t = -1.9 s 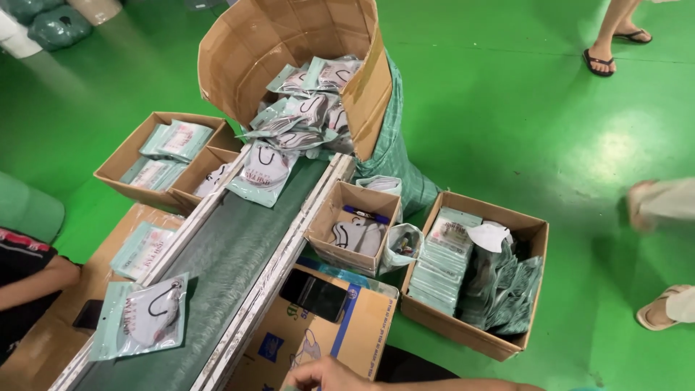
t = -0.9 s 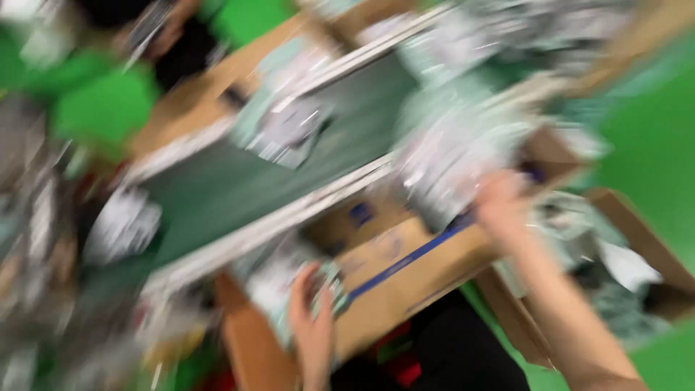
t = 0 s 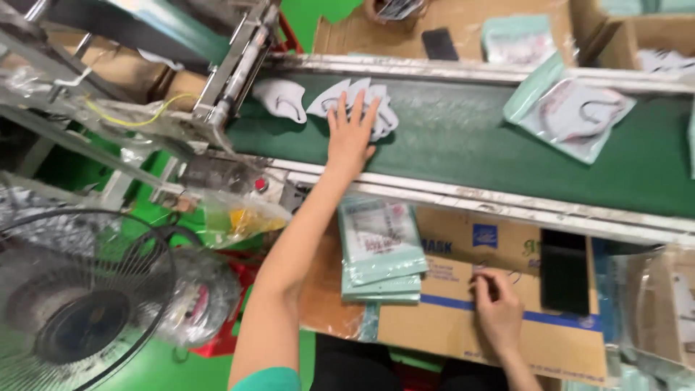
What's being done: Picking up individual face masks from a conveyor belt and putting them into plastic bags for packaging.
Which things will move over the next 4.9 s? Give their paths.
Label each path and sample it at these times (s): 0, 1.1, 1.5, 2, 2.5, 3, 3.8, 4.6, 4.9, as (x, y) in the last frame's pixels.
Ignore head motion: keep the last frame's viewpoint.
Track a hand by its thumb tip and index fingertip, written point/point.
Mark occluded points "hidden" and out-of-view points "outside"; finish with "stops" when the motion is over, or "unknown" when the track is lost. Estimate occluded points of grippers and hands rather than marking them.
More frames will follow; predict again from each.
stack of grey face masks: (353, 106) (537, 311) (518, 306) (516, 314) (490, 293) (420, 290) (458, 304) (477, 344) (484, 360)
mint green zip bag: (382, 237) (382, 237) (382, 237) (382, 237) (382, 237) (374, 257) (428, 257) (493, 332) (483, 330)
left hand: (370, 141)/(364, 94) (492, 294)/(513, 280) (493, 330)/(484, 253) (502, 329)/(484, 253) (397, 280)/(396, 267) (387, 280)/(395, 264) (437, 292)/(420, 268) (473, 332)/(477, 310) (437, 302)/(440, 303)
right hand: (480, 275)/(478, 267) (515, 300)/(556, 259) (492, 325)/(537, 269) (485, 326)/(542, 268) (506, 290)/(509, 282) (427, 275)/(432, 257) (472, 287)/(481, 271) (489, 339)/(487, 320) (515, 324)/(518, 319)

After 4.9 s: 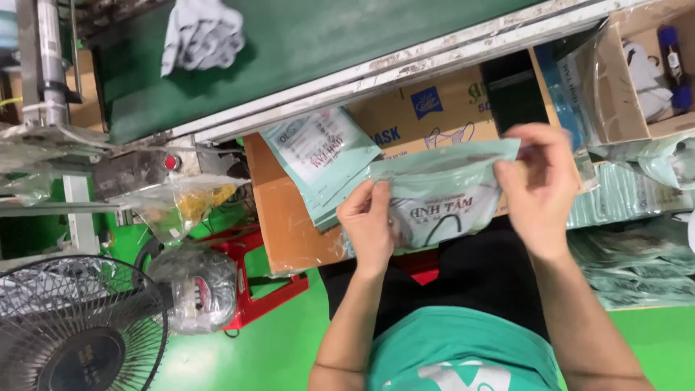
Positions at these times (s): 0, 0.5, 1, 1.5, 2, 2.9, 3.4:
stack of grey face masks: (440, 223) (444, 226) (455, 169) hidden hidden hidden hidden
stack of grey face masks: (203, 35) (203, 35) (203, 35) (225, 4) (437, 164) (434, 165) (356, 172)
mint green zip bag: (440, 195) (444, 209) (461, 151) hidden hidden hidden hidden
left hand: (398, 187)/(402, 188) (414, 195)/(412, 189) (382, 126)/(367, 108) (272, 20)/(272, 1) (450, 202)/(411, 131) (398, 180)/(377, 150) (349, 165)/(350, 151)
right hand: (478, 179)/(479, 173) (475, 173)/(476, 169) (492, 159)/(490, 149) (505, 100)/(496, 90) (457, 179)/(465, 129) (461, 156)/(458, 144) (383, 150)/(382, 140)

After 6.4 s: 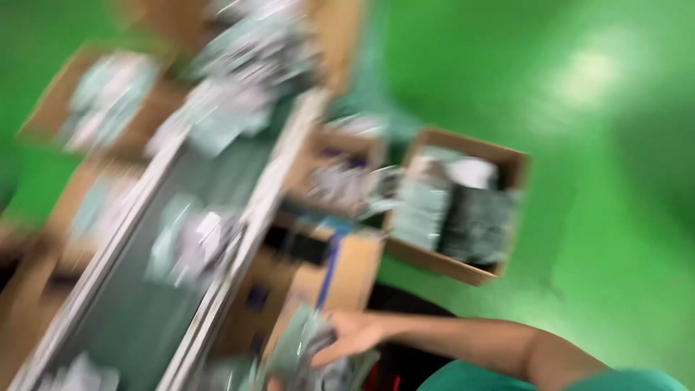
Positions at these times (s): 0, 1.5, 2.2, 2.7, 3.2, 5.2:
stack of grey face masks: (81, 377) outside outside outside outside outside
mint green zip bag: (299, 345) outside stops
left hand: (271, 360)/(266, 348) outside (312, 380)/outside outside outside outside
right hand: (320, 361)/(304, 353) (282, 384)/(253, 375) outside/(249, 348) (283, 362)/(270, 355) outside outside/(289, 383)

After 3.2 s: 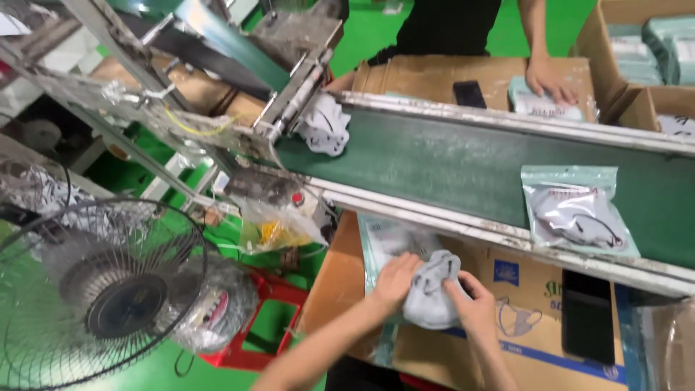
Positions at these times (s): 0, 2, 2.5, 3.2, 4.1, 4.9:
stack of grey face masks: (433, 289) (430, 281) (451, 294) hidden hidden hidden
mint green zip bag: (393, 248) (414, 241) (452, 286) (446, 352) (455, 374) hidden
pile of empty mint green bags: (389, 252) (389, 252) (389, 252) (389, 252) (389, 252) (389, 270)
left hand: (418, 282)/(421, 270) (425, 307)/(409, 278) (455, 342)/(447, 313) (414, 337)/(418, 324) (432, 357)/(431, 355) (360, 269)/(350, 253)
right hand: (456, 282)/(456, 274) (446, 314)/(452, 296) (465, 328)/(466, 318) (496, 348)/(518, 327) (464, 356)/(463, 354) (448, 278)/(449, 265)

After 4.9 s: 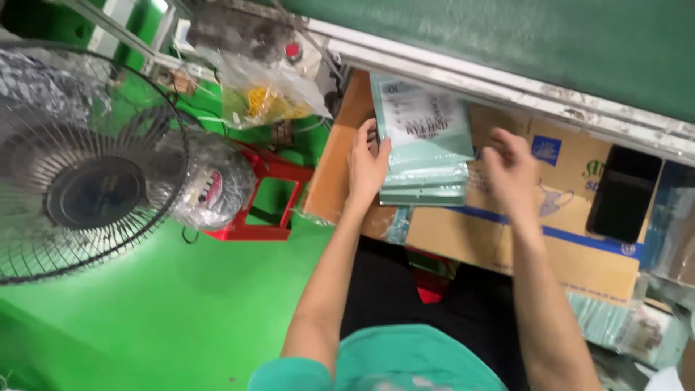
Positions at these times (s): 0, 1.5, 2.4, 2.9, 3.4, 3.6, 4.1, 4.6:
stack of grey face masks: hidden outside (582, 188) (567, 215) (556, 214) (554, 214) (517, 177) (442, 175)
mint green zip bag: (424, 125) (421, 141) (418, 145) (418, 145) (418, 145) (418, 145) (407, 130) (409, 132)
pile of empty mint green bags: (424, 141) (422, 156) (411, 147) stops
left hand: (387, 140)/(375, 121) (402, 134)/(369, 96) (548, 201)/(584, 183) (525, 243)/(526, 170) (523, 228)/(522, 167) (522, 230)/(510, 165) (416, 167)/(419, 159) (427, 174)/(432, 165)
right hand: (494, 149)/(497, 135) (469, 160)/(489, 133) (557, 197)/(592, 161) (526, 233)/(623, 180) (523, 236)/(599, 185) (554, 222)/(572, 190) (544, 174)/(545, 166) (479, 164)/(468, 154)

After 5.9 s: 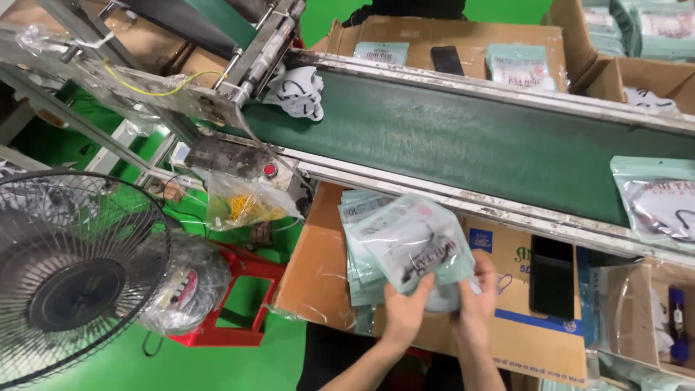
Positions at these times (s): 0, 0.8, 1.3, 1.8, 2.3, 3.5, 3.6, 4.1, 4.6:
stack of grey face masks: (437, 272) (452, 304) (465, 333) (460, 332) hidden hidden hidden hidden hidden
mint green zip bag: (415, 243) (465, 292) (469, 316) (460, 316) (460, 318) hidden hidden hidden hidden
pile of empty mint green bags: (367, 250) (367, 250) (367, 250) (367, 250) (367, 250) (377, 248) (378, 249) (390, 253) (393, 263)
sealed bag of face masks: hidden hidden hidden (483, 135) (483, 135) (483, 135) (483, 135) (532, 128) hidden
left hand: (431, 276)/(428, 260) (448, 295)/(450, 266) (422, 287)/(423, 276) (439, 302)/(442, 289) (446, 310)/(445, 303) (361, 265)/(338, 240) (363, 262)/(343, 235) (360, 263)/(341, 236) (359, 269)/(339, 247)
right hand: (455, 276)/(478, 257) (460, 308)/(466, 288) (513, 291)/(514, 286) (501, 295)/(501, 295) (466, 313)/(467, 313) (415, 266)/(418, 248) (425, 251)/(430, 229) (520, 161)/(528, 125) (680, 257)/(667, 227)

